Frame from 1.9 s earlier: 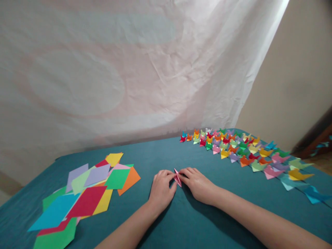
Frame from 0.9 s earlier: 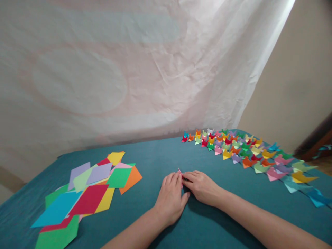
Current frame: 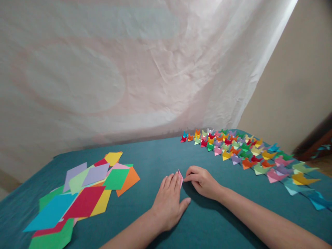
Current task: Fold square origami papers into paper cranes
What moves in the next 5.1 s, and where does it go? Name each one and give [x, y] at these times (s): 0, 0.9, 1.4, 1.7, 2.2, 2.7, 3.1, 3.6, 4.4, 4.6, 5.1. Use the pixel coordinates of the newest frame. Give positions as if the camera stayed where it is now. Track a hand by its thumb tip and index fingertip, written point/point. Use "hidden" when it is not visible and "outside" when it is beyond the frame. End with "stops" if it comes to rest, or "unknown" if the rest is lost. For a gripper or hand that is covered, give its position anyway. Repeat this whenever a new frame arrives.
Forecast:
left hand: [190, 200]/[184, 177] [192, 208]/[185, 182] stops
right hand: [192, 179]/[183, 182] [188, 182]/[182, 181] [188, 182]/[181, 180] [186, 182]/[178, 178] [187, 182]/[176, 176] [188, 180]/[176, 175] [187, 177]/[175, 173] [186, 173]/[175, 167] [186, 188]/[178, 180] [188, 186]/[179, 182] [188, 186]/[180, 183]

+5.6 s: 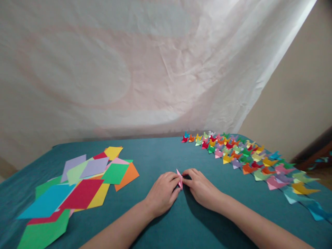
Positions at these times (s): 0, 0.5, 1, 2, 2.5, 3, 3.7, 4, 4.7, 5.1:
left hand: [180, 190]/[186, 183] [180, 190]/[186, 181] [181, 190]/[185, 181] [177, 179]/[181, 180] [177, 178]/[180, 179] [177, 181]/[177, 175] [180, 187]/[183, 180] [180, 189]/[183, 180] [182, 193]/[182, 180] [181, 192]/[181, 184]
right hand: [189, 184]/[179, 183] [192, 182]/[181, 180] [192, 185]/[179, 184] [194, 185]/[180, 182] [182, 176]/[181, 179] [183, 176]/[183, 177] [183, 176]/[183, 178] [188, 178]/[182, 179] [187, 182]/[180, 182] [188, 183]/[179, 183]

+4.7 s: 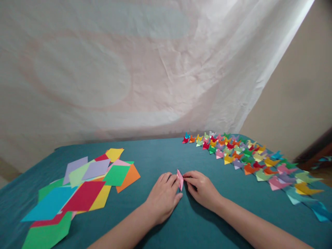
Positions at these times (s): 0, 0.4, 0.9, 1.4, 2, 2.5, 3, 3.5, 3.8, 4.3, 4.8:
left hand: [183, 195]/[183, 181] [182, 193]/[182, 185] [185, 199]/[182, 181] [187, 201]/[183, 182] [187, 202]/[183, 181] [187, 202]/[183, 182] [188, 203]/[184, 183] [185, 198]/[184, 183] stops
right hand: [189, 183]/[181, 183] [189, 184]/[181, 184] [189, 184]/[181, 184] [190, 184]/[183, 184] [191, 185]/[183, 185] [189, 185]/[183, 185] [187, 183]/[180, 182] [182, 183]/[180, 183] stops

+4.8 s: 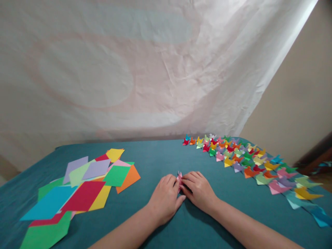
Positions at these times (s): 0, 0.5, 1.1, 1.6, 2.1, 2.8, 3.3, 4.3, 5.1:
left hand: [185, 198]/[184, 184] [183, 192]/[184, 187] [176, 183]/[181, 178] [175, 179]/[178, 179] [175, 176]/[176, 179] [174, 175]/[174, 176] [172, 175]/[174, 175] [171, 172]/[173, 173] [174, 198]/[182, 188]
right hand: [182, 186]/[180, 185] [182, 183]/[180, 185] [183, 181]/[180, 184] [183, 182]/[178, 186] [181, 185]/[178, 185] [181, 186]/[177, 185] [181, 186]/[177, 184] [179, 191]/[177, 185] [184, 198]/[178, 186]

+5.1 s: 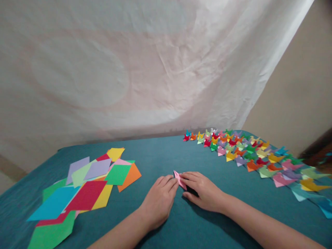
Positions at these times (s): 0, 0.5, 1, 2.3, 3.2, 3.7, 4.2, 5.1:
left hand: [175, 195]/[183, 184] [178, 196]/[183, 184] [180, 197]/[183, 183] [176, 178]/[177, 168] [178, 177]/[177, 167] [178, 178]/[177, 163] [177, 173]/[178, 173] [176, 170]/[177, 174]
right hand: [185, 195]/[179, 183] [186, 199]/[179, 186] [185, 206]/[179, 187] [182, 194]/[179, 190] [180, 178]/[181, 176] [178, 176]/[179, 175] [177, 176]/[178, 175] [176, 176]/[178, 178]

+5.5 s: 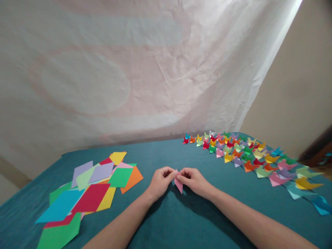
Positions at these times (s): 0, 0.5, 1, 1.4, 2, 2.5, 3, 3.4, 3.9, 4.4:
pink folded origami paper: [178, 182] [180, 180] [180, 178] [179, 178] [178, 179] [180, 180] [180, 179] [178, 175] [176, 172] [176, 170]
right hand: [177, 177]/[179, 181] [179, 175]/[180, 177] [179, 174]/[180, 176] [179, 174]/[180, 176] [178, 174]/[178, 176] [179, 171]/[179, 176] [180, 168]/[177, 170] [178, 173]/[178, 178] [176, 174]/[177, 181] [175, 176]/[180, 183]

